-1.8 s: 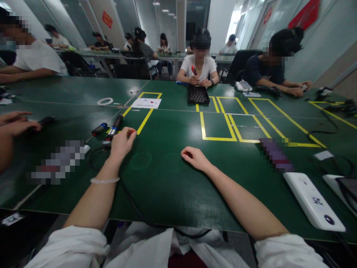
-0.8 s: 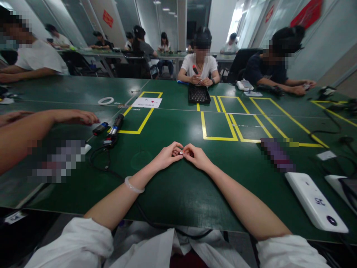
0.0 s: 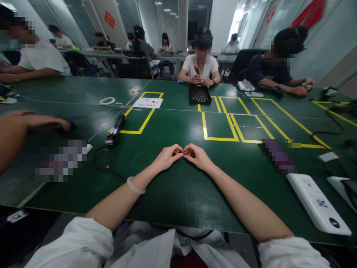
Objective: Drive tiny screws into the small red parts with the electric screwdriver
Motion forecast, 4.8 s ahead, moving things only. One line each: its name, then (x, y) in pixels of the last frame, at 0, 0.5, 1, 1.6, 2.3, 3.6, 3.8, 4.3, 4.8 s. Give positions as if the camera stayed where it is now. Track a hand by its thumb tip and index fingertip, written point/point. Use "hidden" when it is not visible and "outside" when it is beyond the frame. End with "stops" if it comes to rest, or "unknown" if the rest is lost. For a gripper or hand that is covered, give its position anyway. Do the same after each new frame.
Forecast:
black and blue electric screwdriver: (116, 130) (116, 130) (116, 130) (116, 130) (118, 130) (185, 144) (185, 143) (185, 143) (176, 136)
left hand: (184, 154)/(184, 153) (184, 154)/(185, 151) (184, 153)/(183, 153) (151, 135)/(150, 131) (126, 140)/(114, 137) (181, 158)/(183, 145) (181, 158)/(183, 144) (184, 156)/(184, 143) (173, 149)/(174, 136)

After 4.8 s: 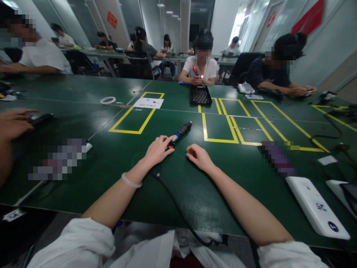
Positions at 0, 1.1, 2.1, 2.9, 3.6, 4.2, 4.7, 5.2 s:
black and blue electric screwdriver: (176, 137) (111, 128) (110, 123) (111, 129) stops
small red part: hidden (114, 138) (116, 132) (182, 155) stops
left hand: (173, 149)/(174, 137) (118, 138)/(113, 133) (122, 135)/(118, 133) (181, 159)/(183, 150) (182, 159)/(183, 153) (181, 157)/(182, 155) (171, 147)/(173, 147) (126, 137)/(114, 131)

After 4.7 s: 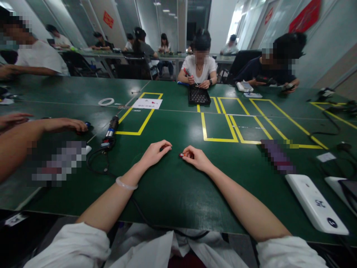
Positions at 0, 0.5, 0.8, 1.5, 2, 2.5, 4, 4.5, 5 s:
black and blue electric screwdriver: (110, 131) (112, 129) (111, 132) (155, 132) (185, 142) (186, 144) (127, 130) (121, 131) (122, 127)
small red part: (181, 156) (181, 156) (182, 156) (181, 155) (182, 154) (181, 155) hidden hidden (128, 133)
left hand: (171, 148)/(172, 147) (125, 138)/(113, 133) (119, 143)/(107, 141) (157, 146)/(151, 139) (180, 158)/(179, 147) (181, 161)/(182, 148) (130, 141)/(122, 135) (125, 141)/(114, 136) (131, 134)/(129, 134)

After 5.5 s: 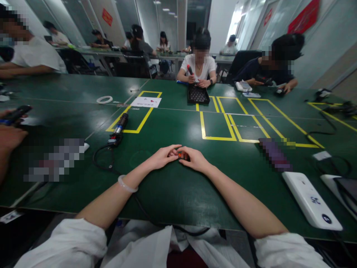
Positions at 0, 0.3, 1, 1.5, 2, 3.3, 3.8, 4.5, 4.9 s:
black and blue electric screwdriver: (119, 129) (119, 129) (119, 129) (119, 129) (119, 129) (133, 129) (175, 138) (184, 141) (184, 141)
left hand: (179, 157)/(183, 147) (179, 158)/(183, 148) (180, 155)/(180, 153) (180, 157)/(181, 154) (178, 152)/(179, 151) (139, 141)/(130, 136) (173, 152)/(172, 140) (179, 159)/(181, 144) (181, 157)/(181, 144)
right hand: (181, 161)/(178, 154) (181, 159)/(179, 158) (182, 157)/(182, 155) stops

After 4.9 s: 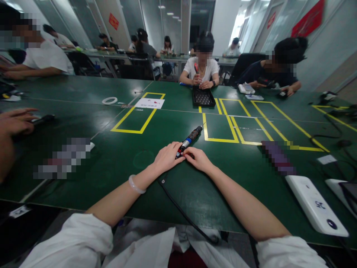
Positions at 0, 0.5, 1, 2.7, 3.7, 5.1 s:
black and blue electric screwdriver: (187, 141) (187, 141) (165, 131) (119, 128) stops
left hand: (184, 157)/(184, 145) (182, 155)/(183, 143) (162, 142)/(158, 133) unknown

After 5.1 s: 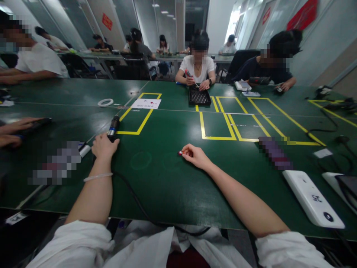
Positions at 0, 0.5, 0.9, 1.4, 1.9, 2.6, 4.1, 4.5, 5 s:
black and blue electric screwdriver: (113, 130) (117, 130) (150, 131) (181, 140) (185, 142) (185, 142) (138, 131) (130, 130) (131, 129)
small red part: (180, 153) (180, 153) (180, 154) (181, 153) (180, 153) (181, 154) hidden hidden (127, 140)
left hand: (120, 140)/(107, 137) (125, 141)/(116, 138) (152, 143)/(147, 134) (176, 155)/(178, 142) (179, 159)/(182, 145) (182, 159)/(183, 144) (139, 140)/(133, 132) (131, 140)/(125, 133) (131, 142)/(126, 137)

